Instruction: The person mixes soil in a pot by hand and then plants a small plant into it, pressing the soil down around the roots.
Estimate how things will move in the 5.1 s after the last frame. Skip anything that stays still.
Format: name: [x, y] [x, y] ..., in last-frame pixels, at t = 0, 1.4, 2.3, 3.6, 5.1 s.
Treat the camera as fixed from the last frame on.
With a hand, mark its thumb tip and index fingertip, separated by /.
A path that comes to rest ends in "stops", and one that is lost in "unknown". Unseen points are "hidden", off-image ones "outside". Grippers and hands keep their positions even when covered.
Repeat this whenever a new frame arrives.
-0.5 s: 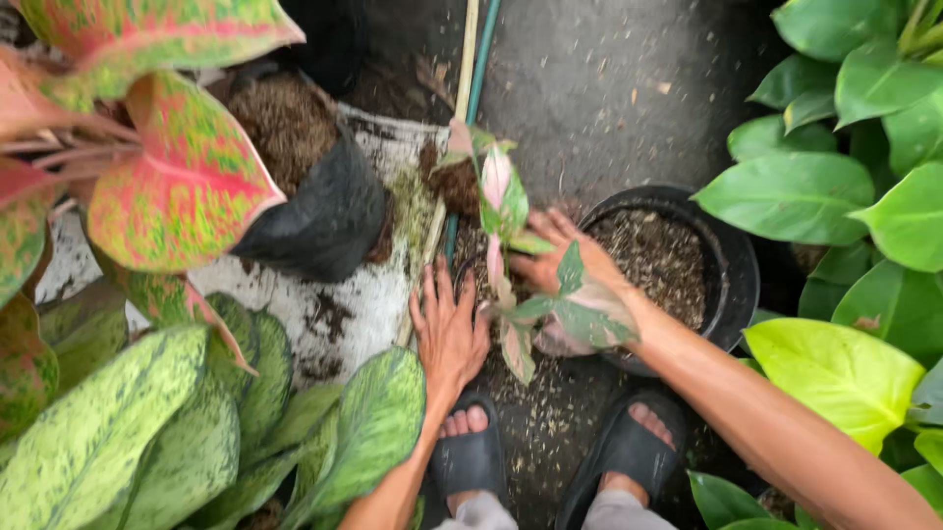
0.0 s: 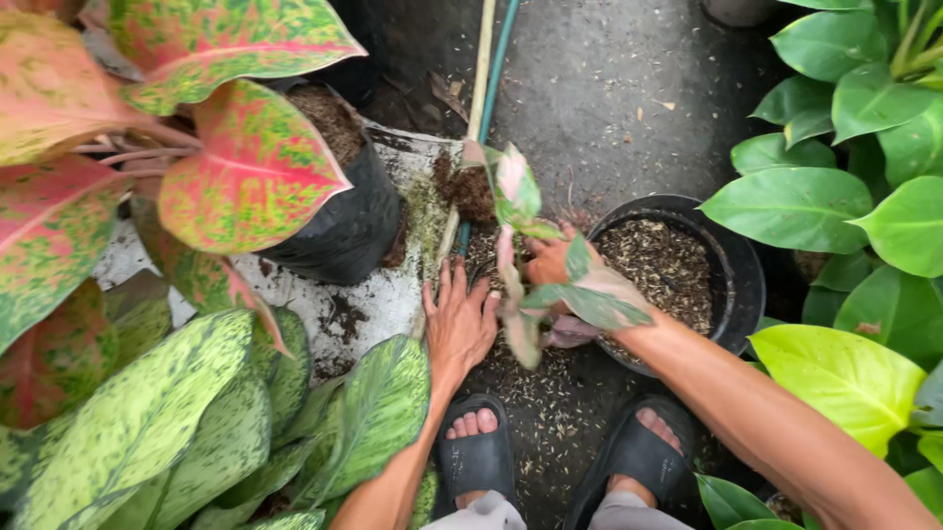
small pink and green plant in a black pot: [525, 265] [514, 274] [517, 291] [522, 276] [519, 276]
left hand: [492, 298]/[485, 279] [516, 339]/[467, 292] [507, 349]/[463, 274] [462, 335]/[450, 308] [509, 322]/[489, 253]
right hand: [542, 288]/[530, 264] [610, 321]/[606, 280] [585, 399]/[572, 370] [478, 362]/[476, 311] [613, 319]/[606, 273]

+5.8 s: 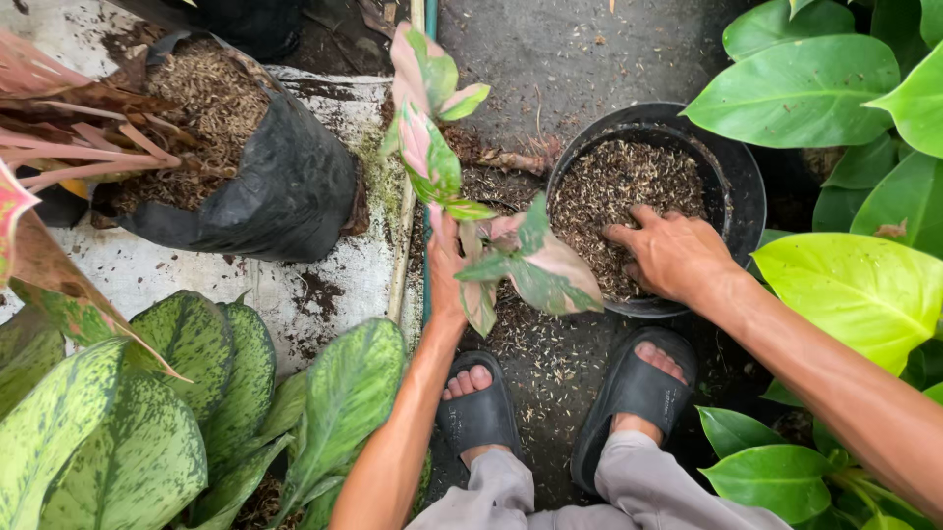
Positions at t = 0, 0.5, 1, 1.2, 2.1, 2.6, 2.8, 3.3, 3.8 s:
small pink and green plant in a black pot: [471, 221] [432, 264] [425, 273] [452, 247] [483, 238] [483, 242] [478, 249] [485, 227] [484, 230]
left hand: [494, 244]/[471, 212] [471, 254]/[454, 233] [481, 270]/[459, 245] [480, 280]/[438, 232] [469, 257]/[482, 220] [452, 274]/[440, 222] [431, 276]/[402, 233] [459, 275]/[427, 250] [442, 273]/[420, 245]
right hand: [634, 263]/[606, 231] [572, 226]/[566, 188] [482, 223]/[451, 197] [531, 217]/[499, 177] [500, 281]/[517, 226] [505, 299]/[508, 249] [513, 303]/[513, 258] [535, 262]/[517, 257] [524, 278]/[509, 277]

